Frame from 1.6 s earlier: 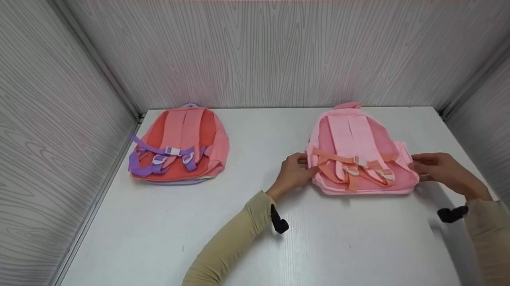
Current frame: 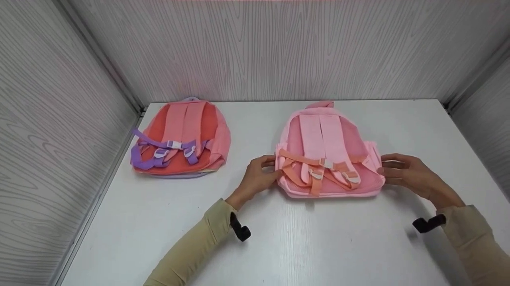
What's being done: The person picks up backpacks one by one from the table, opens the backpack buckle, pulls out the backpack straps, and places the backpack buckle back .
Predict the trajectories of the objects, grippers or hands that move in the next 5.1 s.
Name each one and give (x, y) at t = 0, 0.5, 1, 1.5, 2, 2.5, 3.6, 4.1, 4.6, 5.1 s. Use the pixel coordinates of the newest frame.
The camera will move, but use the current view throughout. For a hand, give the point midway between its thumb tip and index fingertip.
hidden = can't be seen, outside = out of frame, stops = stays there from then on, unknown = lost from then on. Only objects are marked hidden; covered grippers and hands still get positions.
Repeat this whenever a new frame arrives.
light pink backpack with orange straps: (326, 153) (316, 156) (305, 161) (296, 166) stops
left hand: (278, 161) (268, 166) (256, 170) (245, 173) (266, 171) (279, 170) (292, 171) stops
right hand: (373, 161) (364, 166) (353, 172) (344, 178) (339, 169) (321, 169) (298, 175) (294, 177) stops

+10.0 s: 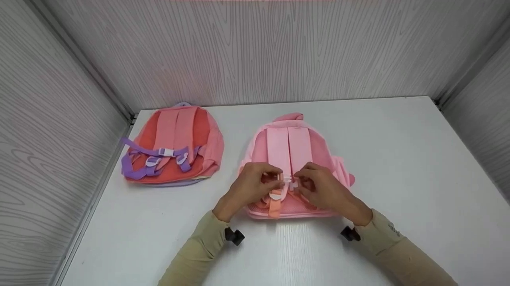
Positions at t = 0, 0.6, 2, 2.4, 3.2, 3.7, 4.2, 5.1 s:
right hand: (291, 180) (285, 176) (284, 174) stops

